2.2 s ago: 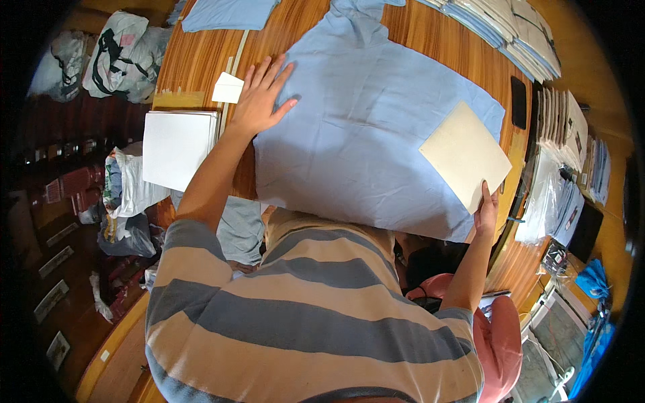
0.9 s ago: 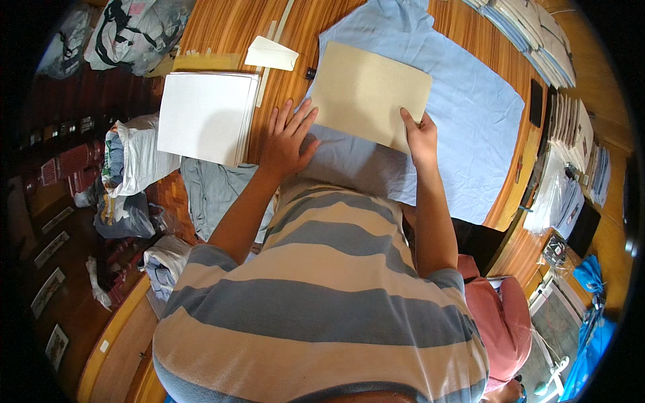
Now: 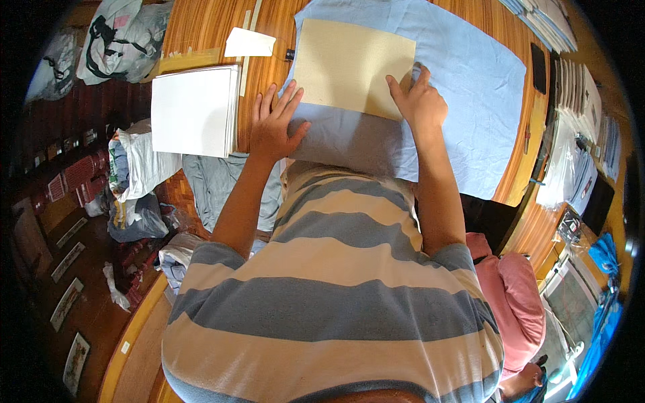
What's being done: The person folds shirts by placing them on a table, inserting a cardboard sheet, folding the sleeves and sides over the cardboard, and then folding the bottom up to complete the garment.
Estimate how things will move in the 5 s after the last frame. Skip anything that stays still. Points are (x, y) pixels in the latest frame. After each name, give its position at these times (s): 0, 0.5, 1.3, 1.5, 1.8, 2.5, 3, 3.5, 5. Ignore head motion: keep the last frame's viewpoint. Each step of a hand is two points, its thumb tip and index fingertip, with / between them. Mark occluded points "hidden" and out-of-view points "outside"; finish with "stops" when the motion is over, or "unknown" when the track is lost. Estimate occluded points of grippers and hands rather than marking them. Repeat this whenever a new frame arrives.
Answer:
light blue shirt: (438, 101) (438, 101) (440, 93) (448, 76) (445, 72) (433, 68) (436, 72) (413, 78) (395, 79)
beige cardboard sheet: (354, 69) (388, 30) stops
left hand: (307, 122)/(300, 91) (300, 168)/(293, 159) (292, 52)/(288, 59) (324, 36)/(309, 26) (389, 54)/(396, 33) (391, 53)/(384, 34) (382, 81)/(396, 59) (344, 85)/(344, 53) (292, 90)/(288, 54)
right hand: (390, 79)/(428, 71) (475, 204)/(476, 202) (514, 141)/(506, 141) (518, 133)/(515, 136) (391, 62)/(398, 52) (508, 115)/(511, 119) (489, 112)/(506, 108) (458, 104)/(474, 93) (471, 56)/(478, 50)

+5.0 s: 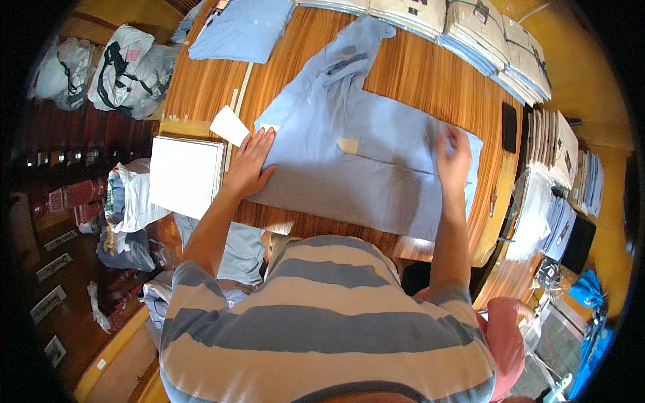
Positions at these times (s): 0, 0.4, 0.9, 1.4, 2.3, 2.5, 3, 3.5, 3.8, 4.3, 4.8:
light blue shirt: (363, 161) (366, 163) (370, 168) (371, 183) (360, 200) (365, 200) (345, 186) (353, 191) (353, 194) (365, 207) (360, 207)
left hand: (272, 166)/(271, 133) (276, 176)/(274, 129) (260, 185)/(278, 145) (247, 191)/(265, 163) (257, 171)/(263, 170) (256, 184)/(265, 177) (293, 199)/(281, 165) (291, 199)/(284, 168) (296, 191)/(297, 148) (284, 178)/(285, 166) (294, 184)/(291, 166)
right hand: (438, 135)/(446, 128) (384, 50)/(377, 43) (423, 216)/(423, 199) (430, 248)/(444, 231) (466, 239)/(467, 233) (460, 248)/(462, 234) (287, 106)/(303, 102) (392, 121)/(397, 108) (373, 158)/(378, 141) (424, 201)/(423, 211) (398, 212)/(409, 216)

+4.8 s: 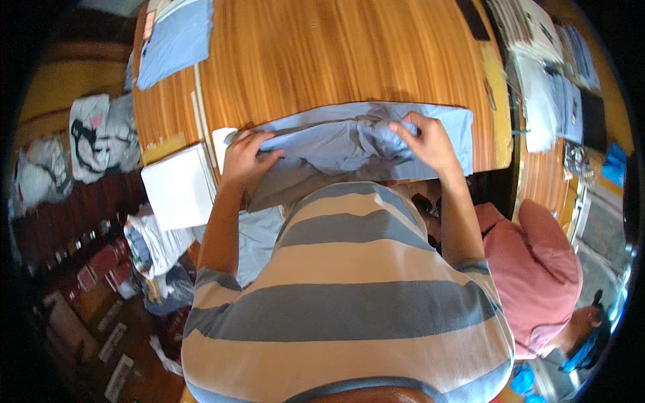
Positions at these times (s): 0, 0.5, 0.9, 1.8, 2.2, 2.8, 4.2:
light blue shirt: (353, 144) (345, 148) (349, 145) (344, 101) (334, 95) (323, 96) (310, 103)
beige cardboard sheet: (254, 176) (254, 176) (254, 176) (258, 73) (264, 29) (267, 53) (288, 63)
left hand: (280, 151)/(270, 136) (260, 158)/(253, 150) (255, 145)/(248, 137) (273, 47)/(259, 24) (399, 185)/(411, 161) (329, 134)/(338, 127) (286, 108)/(296, 112)
right hand: (390, 131)/(405, 131) (382, 113)/(392, 116) (396, 115)/(405, 117) (431, 137)/(441, 115) (428, 151)/(425, 120) (385, 75)/(385, 71) (339, 83)/(352, 91)

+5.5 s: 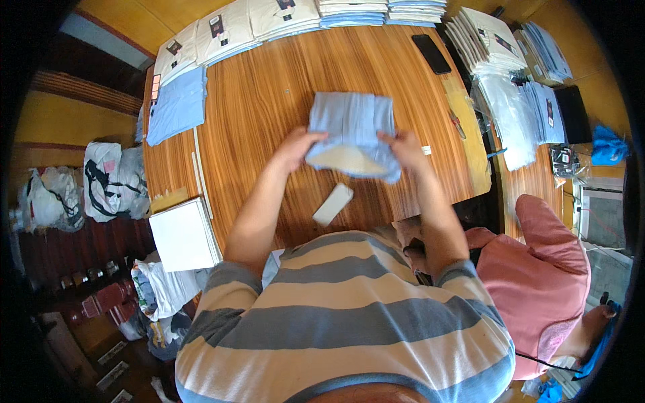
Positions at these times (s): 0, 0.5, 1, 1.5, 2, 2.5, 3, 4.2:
light blue shirt: (352, 133) (317, 129) (332, 178) (330, 179) (330, 181) (329, 185) (327, 185) (329, 197)
beige cardboard sheet: (346, 160) (322, 171) (328, 222) (327, 221) (328, 225) hidden hidden hidden
left hand: (326, 131)/(326, 134) (300, 153)/(297, 154) (307, 214)/(299, 214) (294, 221)/(295, 214) (292, 229)/(290, 224) (301, 237)/(301, 243) (300, 226)/(295, 226) (306, 245)/(319, 231)
right hand: (378, 132)/(380, 138) (349, 138)/(353, 139) (369, 205)/(374, 201) (372, 210)/(374, 205) (376, 218)/(376, 212) (373, 227)/(376, 222) (374, 227)/(377, 223) (374, 232)/(357, 220)

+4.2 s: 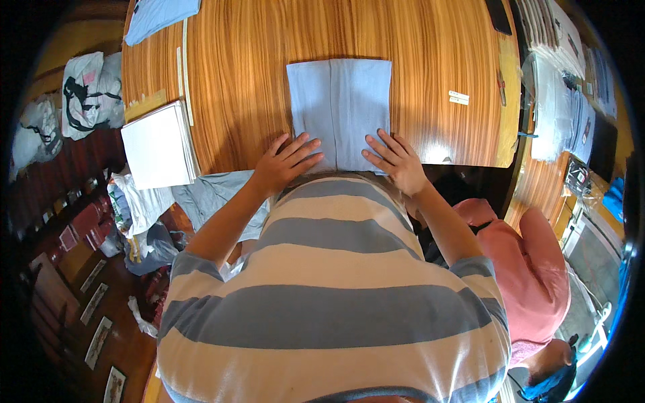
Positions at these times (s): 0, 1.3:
light blue shirt: (340, 115) (363, 89)
left hand: (301, 165)/(320, 153) (320, 74)/(313, 69)
right hand: (381, 167)/(366, 149) (406, 113)/(406, 116)

